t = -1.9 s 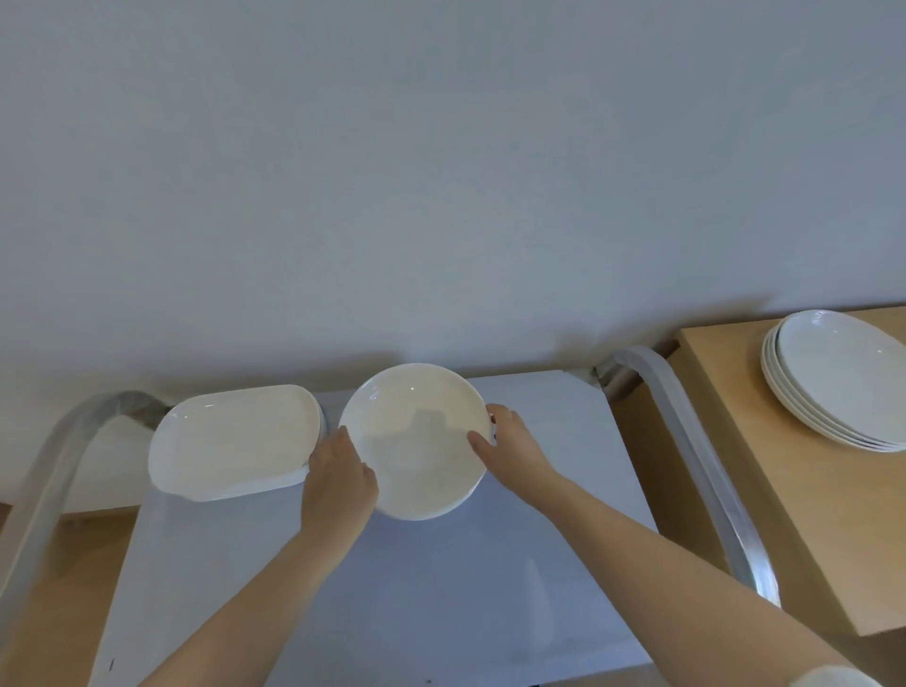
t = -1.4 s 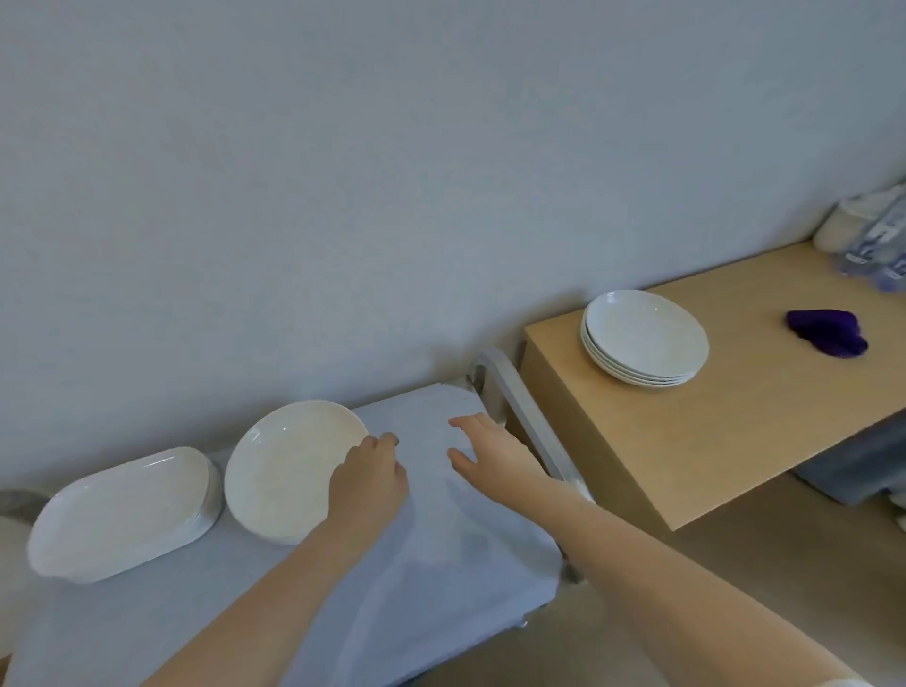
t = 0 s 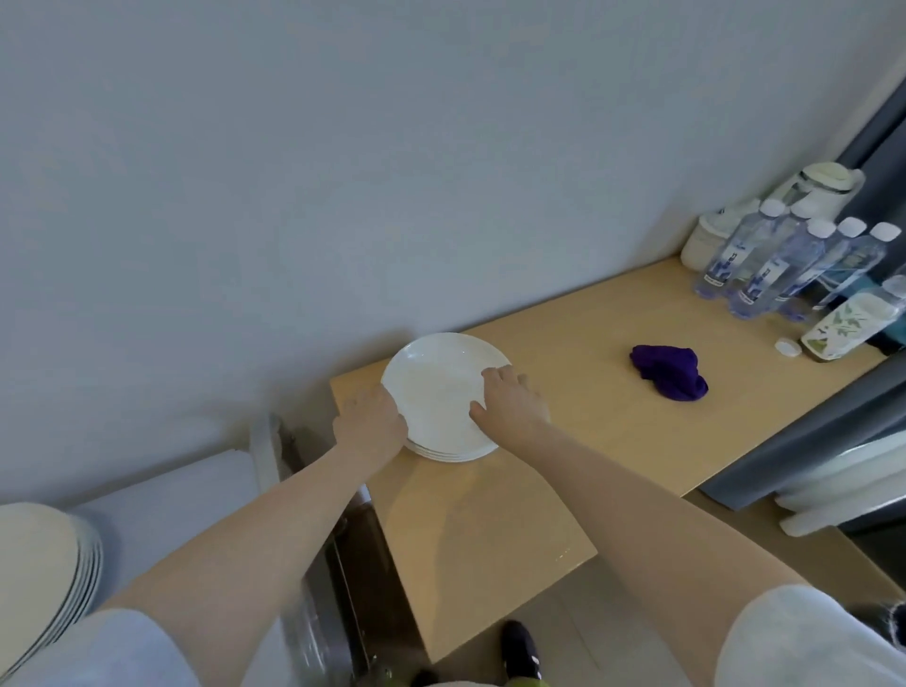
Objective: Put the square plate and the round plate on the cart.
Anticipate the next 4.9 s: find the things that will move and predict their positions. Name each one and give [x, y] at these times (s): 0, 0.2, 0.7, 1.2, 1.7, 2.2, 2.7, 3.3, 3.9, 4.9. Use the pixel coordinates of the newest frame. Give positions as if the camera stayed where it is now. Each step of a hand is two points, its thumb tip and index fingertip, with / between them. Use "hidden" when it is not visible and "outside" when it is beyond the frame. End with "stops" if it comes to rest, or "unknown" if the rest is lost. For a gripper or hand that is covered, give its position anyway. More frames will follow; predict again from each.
stack of round white plates: [446, 395] [445, 398] [444, 401] [446, 410] [418, 430] [301, 519] [104, 652] outside outside outside
left hand: [385, 413]/[380, 403] [391, 409]/[377, 399] [399, 416]/[376, 413] [396, 432]/[373, 429] [366, 461]/[336, 464] [215, 575]/[193, 579] outside outside outside outside
right hand: [477, 398]/[488, 375] [483, 385]/[494, 358] [480, 381]/[490, 356] [490, 385]/[487, 360] [459, 396]/[452, 370] [353, 470]/[355, 436] [187, 571]/[200, 526] [34, 612]/[81, 547] outside/[52, 523] [29, 554]/[52, 529]

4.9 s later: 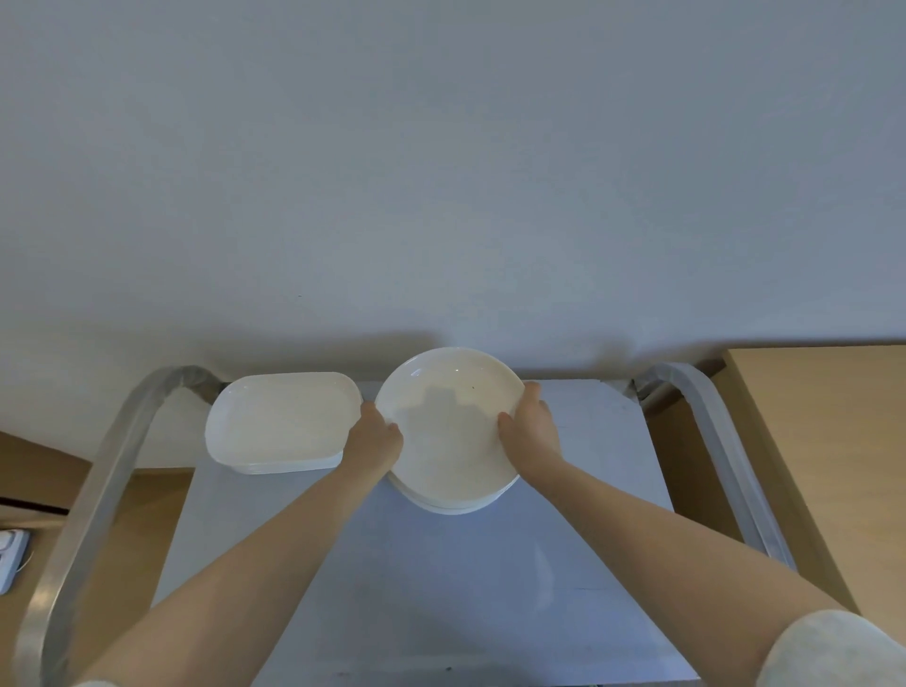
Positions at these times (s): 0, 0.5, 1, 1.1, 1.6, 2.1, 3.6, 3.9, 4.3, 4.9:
left hand: [385, 428]/[378, 417] [377, 440]/[370, 430] [380, 432]/[368, 422] [382, 430]/[369, 420] [385, 439]/[370, 391] [444, 492]/[450, 462] outside outside outside outside
right hand: [508, 415]/[517, 401] [514, 426]/[520, 406] [509, 425]/[519, 411] [506, 422]/[519, 408] [484, 427]/[515, 389] [509, 463]/[519, 429] outside outside outside outside

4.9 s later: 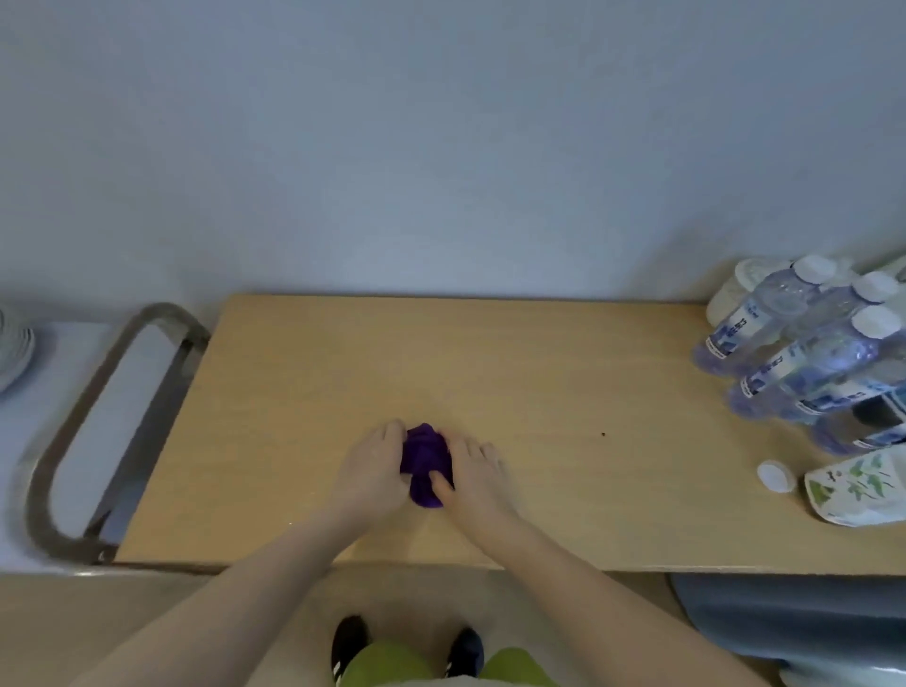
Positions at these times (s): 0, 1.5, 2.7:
purple cloth: [426, 462] outside [53, 471]
left hand: [406, 464]/[408, 444] outside [18, 428]/[30, 416]
right hand: [435, 465]/[441, 427] outside [26, 406]/[41, 387]

